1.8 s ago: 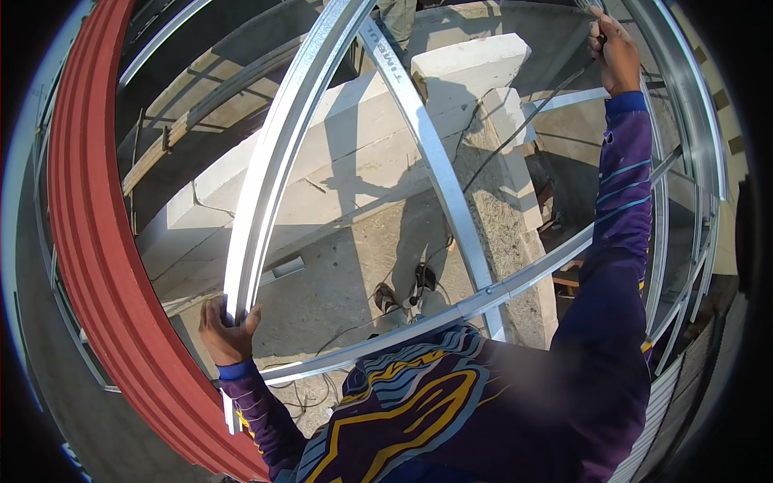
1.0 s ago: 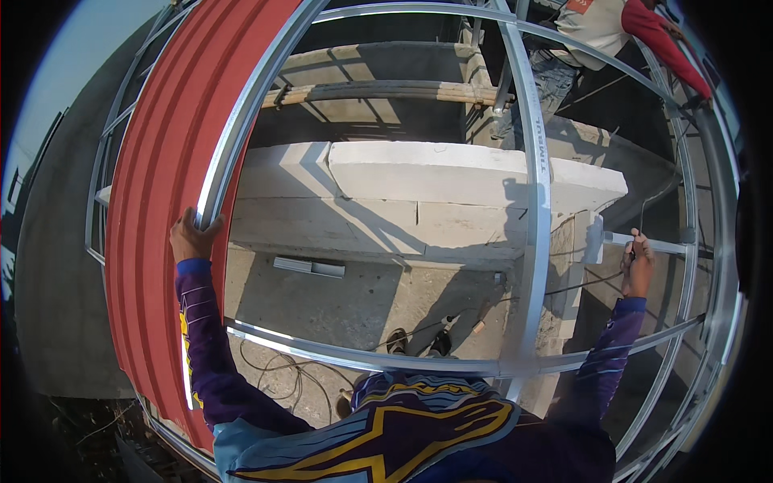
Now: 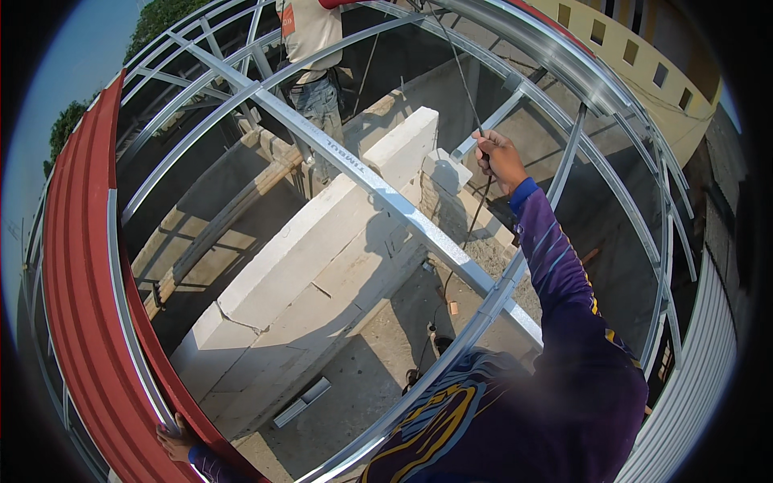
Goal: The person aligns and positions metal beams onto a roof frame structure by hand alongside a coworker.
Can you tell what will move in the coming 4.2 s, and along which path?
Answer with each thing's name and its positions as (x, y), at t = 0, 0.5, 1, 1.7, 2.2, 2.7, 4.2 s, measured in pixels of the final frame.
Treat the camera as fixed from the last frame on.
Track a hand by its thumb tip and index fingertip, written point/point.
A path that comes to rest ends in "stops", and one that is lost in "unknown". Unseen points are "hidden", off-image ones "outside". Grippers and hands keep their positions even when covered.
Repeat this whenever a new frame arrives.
long silver metal batten: (123, 314) (144, 365) (144, 365) (144, 365) (144, 365) (144, 365) (131, 322)
black power cable: (487, 157) (485, 139) (447, 164) (444, 184) (445, 191) (426, 161) (418, 177)
left hand: (177, 414)/(159, 425) (189, 407)/(174, 406) (489, 470)/(500, 475) outside (426, 395)/(434, 364) (464, 246)/(432, 222) (180, 430)/(175, 435)
right hand: (480, 140)/(472, 138) (480, 119)/(472, 116) (437, 147)/(437, 136) (430, 184)/(434, 169) (441, 186)/(434, 181) (423, 135)/(406, 129) (446, 227)/(449, 230)

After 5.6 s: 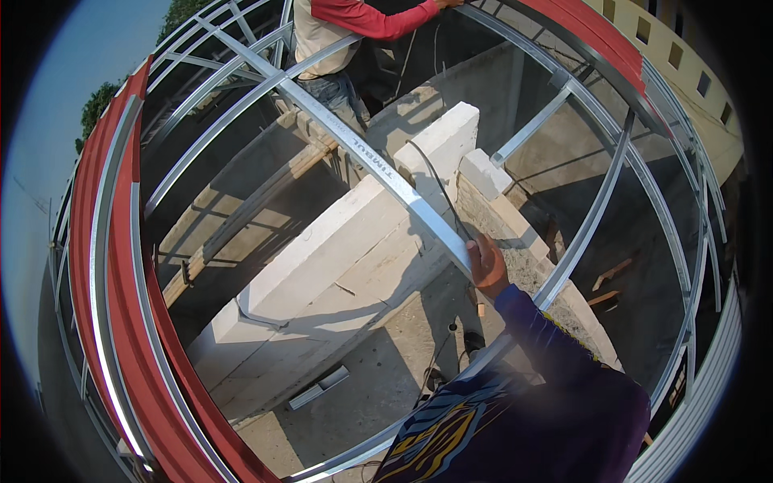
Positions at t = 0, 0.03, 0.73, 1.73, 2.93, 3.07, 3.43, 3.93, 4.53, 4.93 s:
long silver metal batten: (100, 284) (118, 266) (365, 150) (378, 90) (349, 134) (350, 136) (325, 156) (199, 225) (324, 152) (353, 138)
left hand: (160, 481)/(147, 482) (160, 481)/(146, 481) (215, 332)/(199, 311) (316, 140)/(306, 130) (259, 293)/(245, 257) (215, 365)/(199, 339) outside outside (249, 293)/(214, 271) (294, 237)/(270, 219)
right hand: (462, 245)/(465, 239) (468, 244)/(471, 238) (549, 145)/(544, 144) (603, 74)/(595, 72) (389, 67)/(390, 72) (405, 67)/(404, 72) (383, 68)/(367, 75) (235, 129)/(234, 133) (382, 73)/(383, 77) (416, 62)/(417, 64)

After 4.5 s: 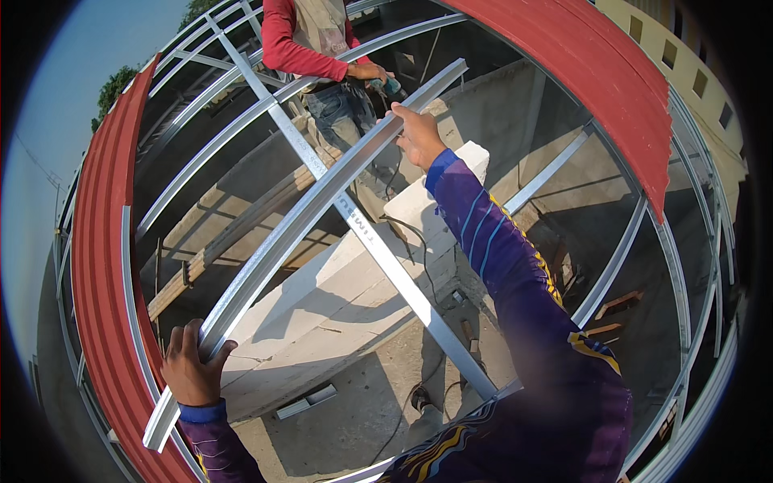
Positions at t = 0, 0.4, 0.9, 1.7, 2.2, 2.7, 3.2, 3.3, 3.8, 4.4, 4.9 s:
long silver metal batten: (308, 211) (350, 183) (357, 147) (341, 129) (317, 125) (319, 111) (320, 109) (322, 107) (297, 86) stops
shorter silver metal batten: (368, 47) (368, 47) (368, 47) (368, 47) (368, 47) (368, 47) (368, 47) (368, 47) (357, 50) (358, 33) (368, 33)
left hand: (227, 352)/(194, 330) (275, 297)/(251, 277) (312, 224)/(279, 206) (316, 194)/(282, 175) (298, 175)/(268, 154) (290, 150)/(269, 139) (278, 157)/(258, 148) (276, 161)/(257, 148) (372, 194)/(353, 177) (366, 198)/(365, 183) (370, 198)/(370, 183)
right hand: (389, 106)/(391, 109) (433, 89)/(435, 91) (428, 72)/(431, 73) (401, 65)/(402, 65) (397, 63)/(391, 61) (391, 70)/(388, 65) (434, 158)/(433, 139) (443, 169)/(442, 147) (311, 71)/(309, 81) (288, 44)/(293, 55) (291, 38)/(292, 44)

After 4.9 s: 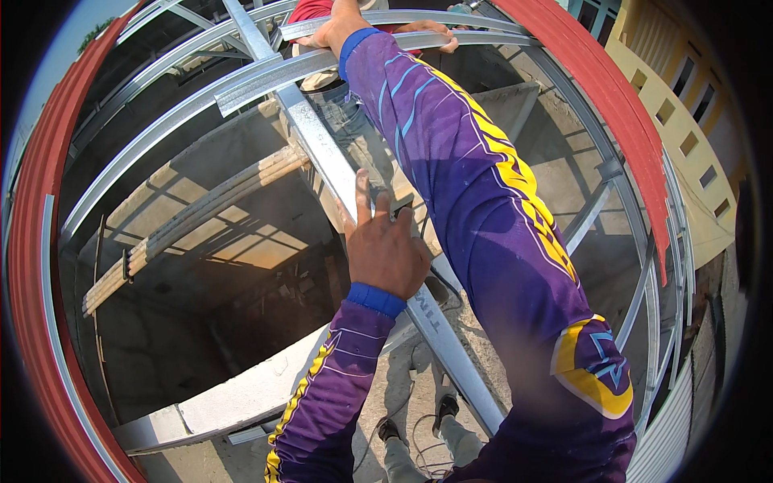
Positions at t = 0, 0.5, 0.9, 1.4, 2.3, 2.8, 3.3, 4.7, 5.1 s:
long silver metal batten: (332, 57) (332, 57) (332, 57) (332, 57) (330, 47) (353, 39) (325, 41) (355, 34) (355, 34)
shorter silver metal batten: (405, 17) (396, 6) (401, 9) (404, 18) (398, 29) (427, 31) (407, 42) (424, 27) (424, 27)
left hand: (407, 239)/(406, 216) (405, 237)/(404, 216) (407, 236)/(406, 211) (413, 233)/(411, 212) (414, 238)/(414, 214) (407, 246)/(408, 217) (397, 246)/(399, 218) (356, 247)/(362, 227) (349, 227)/(361, 217)
right hand: outside outside outside (322, 3)/(324, 15) (307, 43)/(309, 24) (300, 52)/(302, 37) (416, 34)/(423, 29) (617, 190)/(609, 193) (601, 303)/(607, 292)

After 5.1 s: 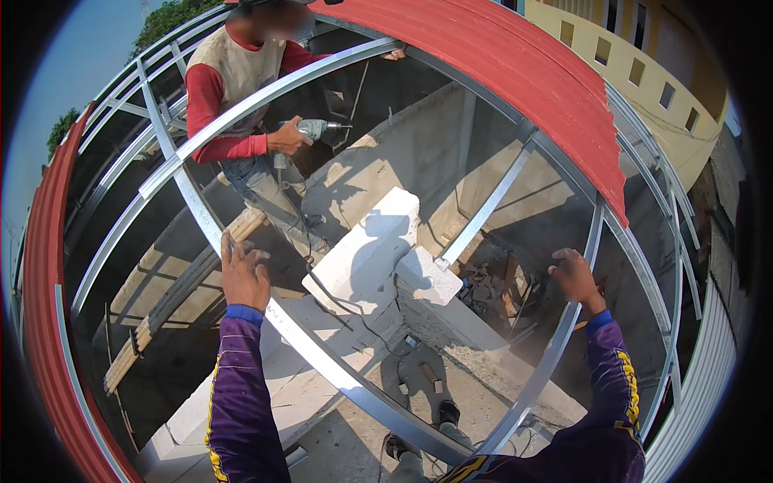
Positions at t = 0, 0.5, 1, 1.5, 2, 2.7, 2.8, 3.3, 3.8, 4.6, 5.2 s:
left hand: (256, 268)/(265, 257) (318, 298)/(304, 273) (368, 415)/(357, 398) (402, 445)/(397, 427) (388, 448)/(378, 433) (387, 479)/(380, 472) outside outside outside unknown
right hand: (553, 270)/(558, 256) (555, 348)/(577, 333) (520, 357)/(547, 340) (523, 358)/(547, 341) (520, 358)/(557, 338) (395, 415)/(384, 378) (397, 413)/(381, 383) (405, 405)/(386, 377) (407, 383)/(424, 356) (402, 385)/(419, 360) (401, 377)/(419, 353)

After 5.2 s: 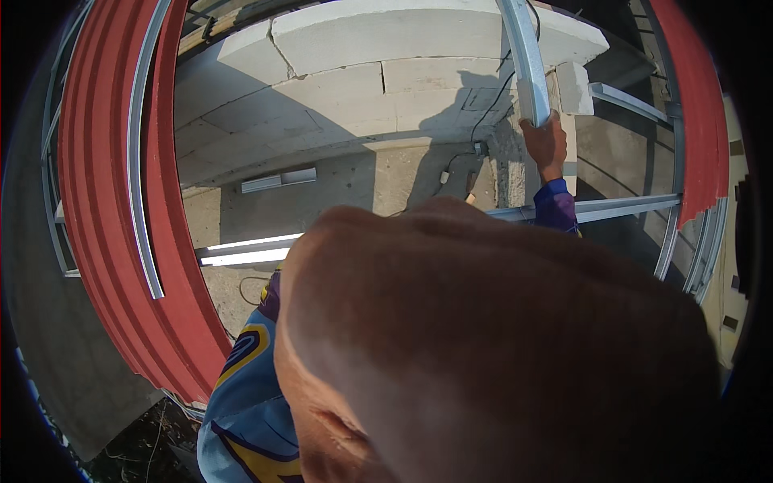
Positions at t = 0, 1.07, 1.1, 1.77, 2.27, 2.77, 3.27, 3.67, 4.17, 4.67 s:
left hand: outside/(590, 469) (234, 160)/(202, 142) (211, 169)/(174, 151) (188, 187)/(157, 175) unknown
right hand: (527, 120)/(548, 119) (522, 136)/(541, 132) (521, 135)/(540, 131) (524, 137)/(546, 134) (550, 149)/(582, 144) (546, 149)/(581, 146) (528, 139)/(551, 135) (521, 135)/(545, 130) stops

